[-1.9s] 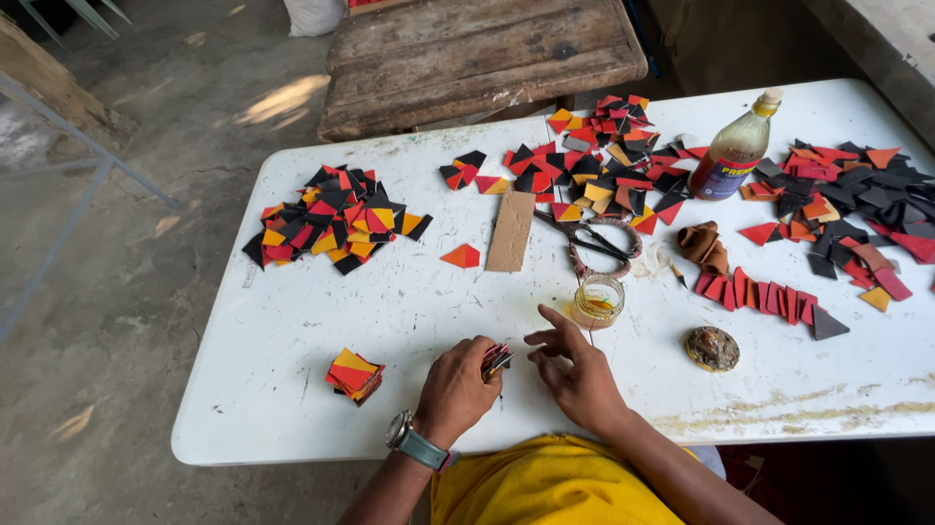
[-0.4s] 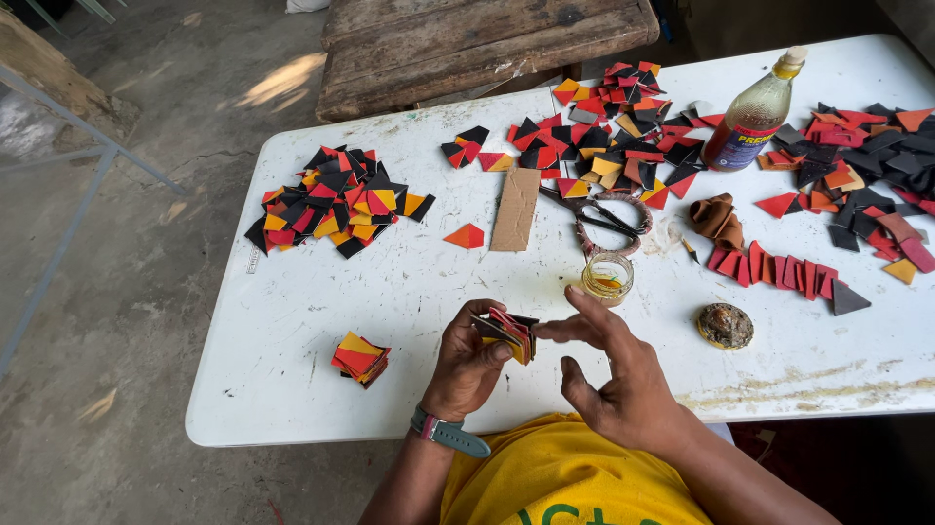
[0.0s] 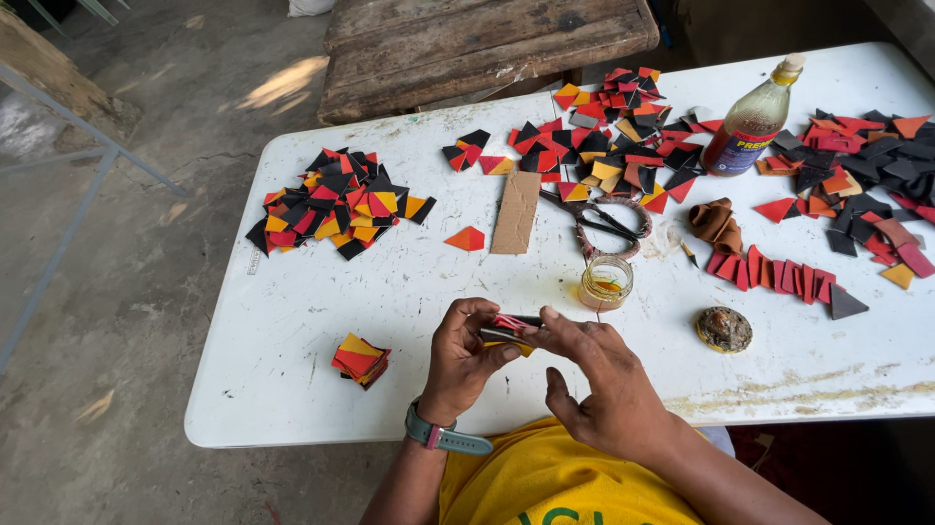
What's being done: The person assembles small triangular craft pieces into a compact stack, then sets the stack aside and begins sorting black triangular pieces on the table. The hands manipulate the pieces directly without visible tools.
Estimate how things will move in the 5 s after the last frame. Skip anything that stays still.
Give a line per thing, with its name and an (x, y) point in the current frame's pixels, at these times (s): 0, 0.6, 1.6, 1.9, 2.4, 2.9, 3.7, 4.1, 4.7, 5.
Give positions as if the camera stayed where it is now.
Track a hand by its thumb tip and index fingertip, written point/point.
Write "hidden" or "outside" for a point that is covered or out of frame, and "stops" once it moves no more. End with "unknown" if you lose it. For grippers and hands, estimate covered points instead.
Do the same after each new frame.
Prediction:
stack of red, black and yellow craft pieces: (510, 331) (512, 350) (507, 359) (509, 367) (512, 372) (521, 373) (519, 350) stops
left hand: (514, 349)/(497, 310) (493, 350)/(510, 305) (485, 368)/(508, 309) (487, 372)/(512, 311) (489, 373)/(519, 311) (494, 373)/(529, 320) (521, 365)/(515, 319) stops
right hand: (553, 377)/(548, 306) (561, 360)/(545, 266) (559, 368)/(532, 279) (559, 370)/(533, 281) (561, 358)/(535, 283) (534, 352)/(525, 288) (540, 378)/(534, 329) (536, 376)/(527, 327) stops

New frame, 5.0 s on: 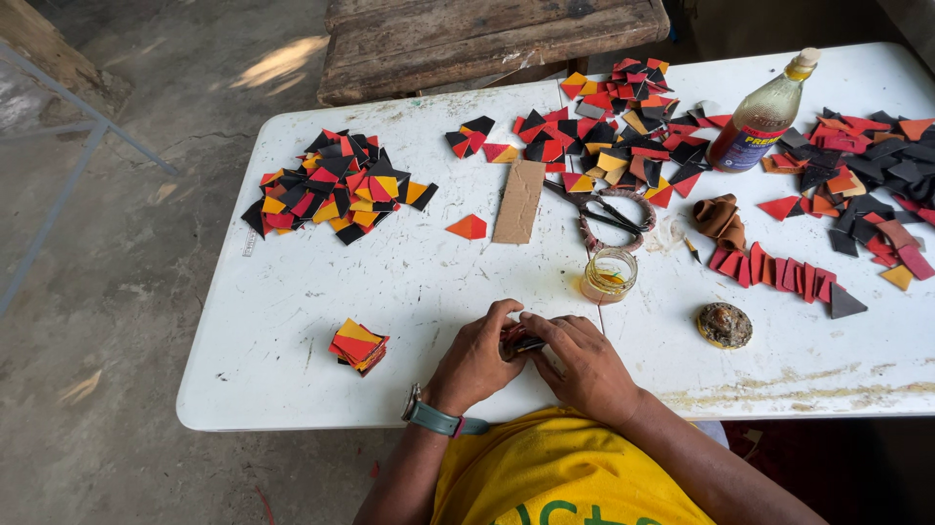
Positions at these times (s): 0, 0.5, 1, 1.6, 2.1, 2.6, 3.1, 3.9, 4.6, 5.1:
stack of red, black and yellow craft pieces: (522, 340) (523, 341) (525, 346) (530, 336) (517, 315) (515, 312) (522, 327) (533, 349) (523, 348) (523, 349)
left hand: (526, 356)/(516, 305) (527, 357)/(519, 307) (512, 360)/(516, 337) (533, 349)/(520, 324) (500, 316)/(514, 297) (503, 316)/(506, 297) (509, 339)/(498, 312) (525, 362)/(530, 306) (508, 357)/(522, 332) (511, 347)/(520, 334)
right hand: (535, 361)/(524, 317) (540, 358)/(535, 318) (540, 364)/(534, 319) (565, 353)/(587, 281) (538, 368)/(583, 271) (552, 344)/(577, 259) (569, 361)/(572, 293) (551, 353)/(548, 293) (536, 362)/(525, 326) (537, 367)/(529, 328)

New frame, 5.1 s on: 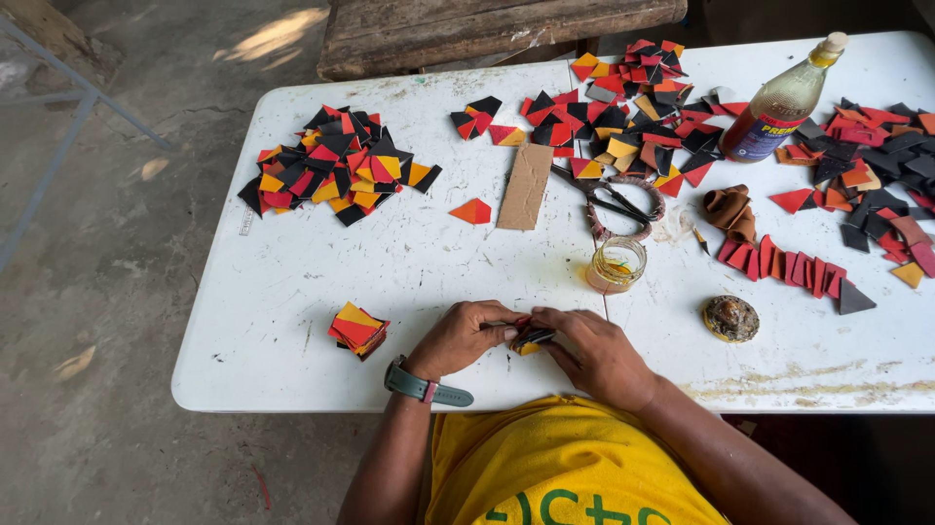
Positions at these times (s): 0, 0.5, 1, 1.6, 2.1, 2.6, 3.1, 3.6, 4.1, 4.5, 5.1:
stack of red, black and yellow craft pieces: (530, 335) (545, 346) (548, 343) (540, 341) (544, 338) (537, 337) (521, 317) (522, 314) (531, 321) (517, 349) (533, 353)
left hand: (518, 333)/(527, 321) (527, 345)/(528, 328) (529, 342)/(528, 324) (520, 338)/(529, 323) (539, 352)/(541, 323) (538, 347)/(537, 325) (510, 321)/(518, 295) (505, 318)/(521, 291) (536, 342)/(519, 293) (511, 361)/(518, 290) (535, 374)/(526, 302)
right hand: (545, 354)/(538, 315) (567, 370)/(566, 314) (570, 369)/(564, 310) (558, 357)/(559, 315) (566, 356)/(568, 290) (597, 353)/(608, 293) (621, 313)/(610, 270) (622, 310)/(611, 263) (703, 292)/(717, 202) (613, 335)/(622, 250) (573, 356)/(566, 283)

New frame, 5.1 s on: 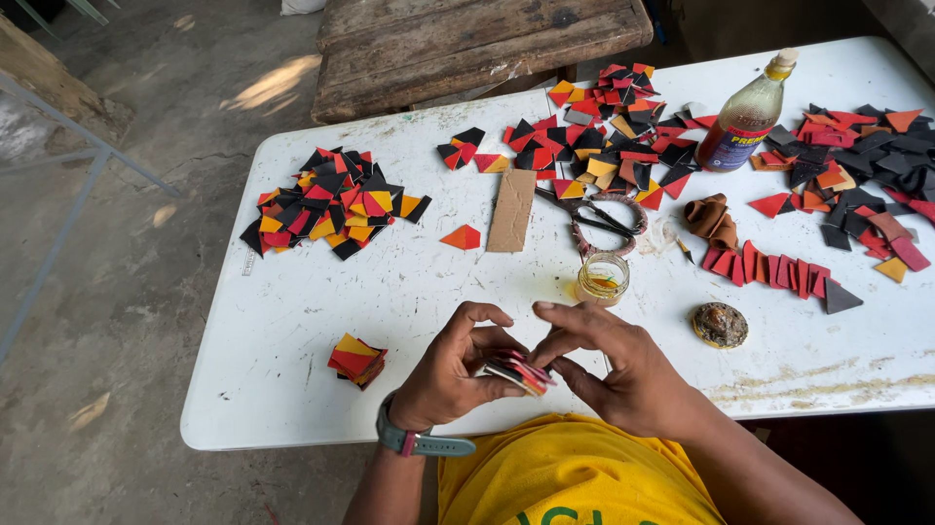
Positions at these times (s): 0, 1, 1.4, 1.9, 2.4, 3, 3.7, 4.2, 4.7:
stack of red, black and yellow craft pieces: (517, 372) (527, 357) (526, 348) (518, 323) (511, 325) (493, 314) (504, 313) (539, 329) (533, 329)
left hand: (522, 392)/(509, 321) (527, 366)/(519, 313) (517, 362)/(519, 321) (502, 325)/(511, 296) (505, 326)/(505, 301) (489, 324)/(485, 298) (495, 316)/(496, 292) (530, 328)/(530, 296) (518, 323)/(533, 297)
right hand: (556, 372)/(540, 301) (552, 370)/(534, 309) (563, 355)/(555, 297) (539, 368)/(591, 267) (565, 378)/(539, 323) (607, 319)/(596, 265) (641, 328)/(618, 279) (611, 374)/(574, 305) (609, 365)/(575, 299)

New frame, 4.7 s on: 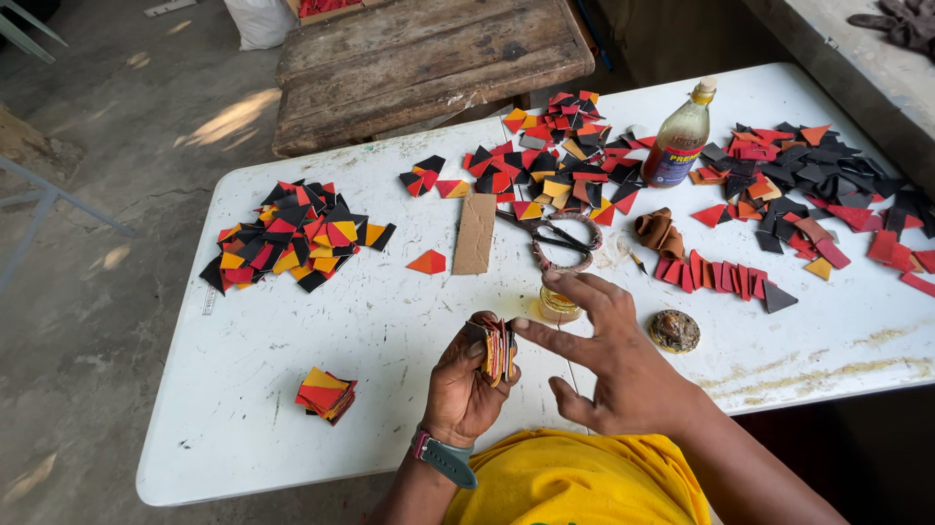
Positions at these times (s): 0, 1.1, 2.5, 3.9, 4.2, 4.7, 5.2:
stack of red, black and yellow craft pieces: (492, 350) (477, 340) (496, 331) (499, 332) (500, 331) (496, 334) (484, 332)
left hand: (477, 345)/(490, 319) (463, 338)/(465, 316) (484, 331)/(484, 308) (484, 334)/(488, 312) (488, 337)/(492, 312) (485, 337)/(480, 312) (471, 340)/(470, 314)
right hand: (563, 379)/(524, 318) (598, 331)/(571, 299) (542, 415)/(512, 366) (590, 406)/(550, 343) (569, 413)/(531, 353) (544, 407)/(519, 361) (575, 337)/(570, 309)

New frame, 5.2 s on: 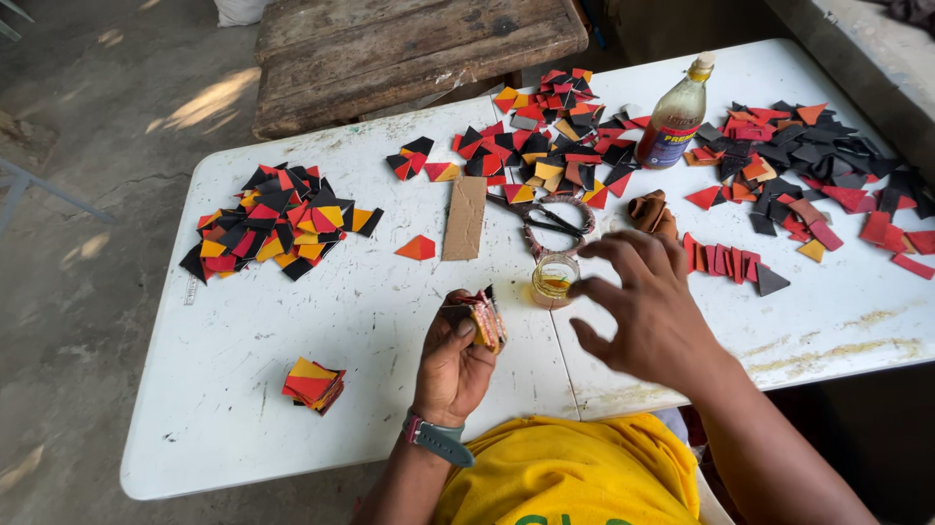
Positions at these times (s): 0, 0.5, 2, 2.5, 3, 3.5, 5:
stack of red, black and yellow craft pieces: (479, 319) (476, 326) (492, 308) (493, 313) (493, 324) (459, 313) (499, 316)
left hand: (465, 327)/(464, 301) (459, 330)/(464, 299) (477, 311)/(479, 285) (484, 318)/(480, 285) (487, 330)/(480, 287) (450, 324)/(443, 292) (483, 318)/(482, 290)
right hand: (572, 324)/(567, 294) (573, 298)/(562, 281) (553, 394)/(519, 348) (544, 379)/(516, 327) (532, 378)/(509, 313) (559, 339)/(546, 283) (557, 390)/(532, 347)

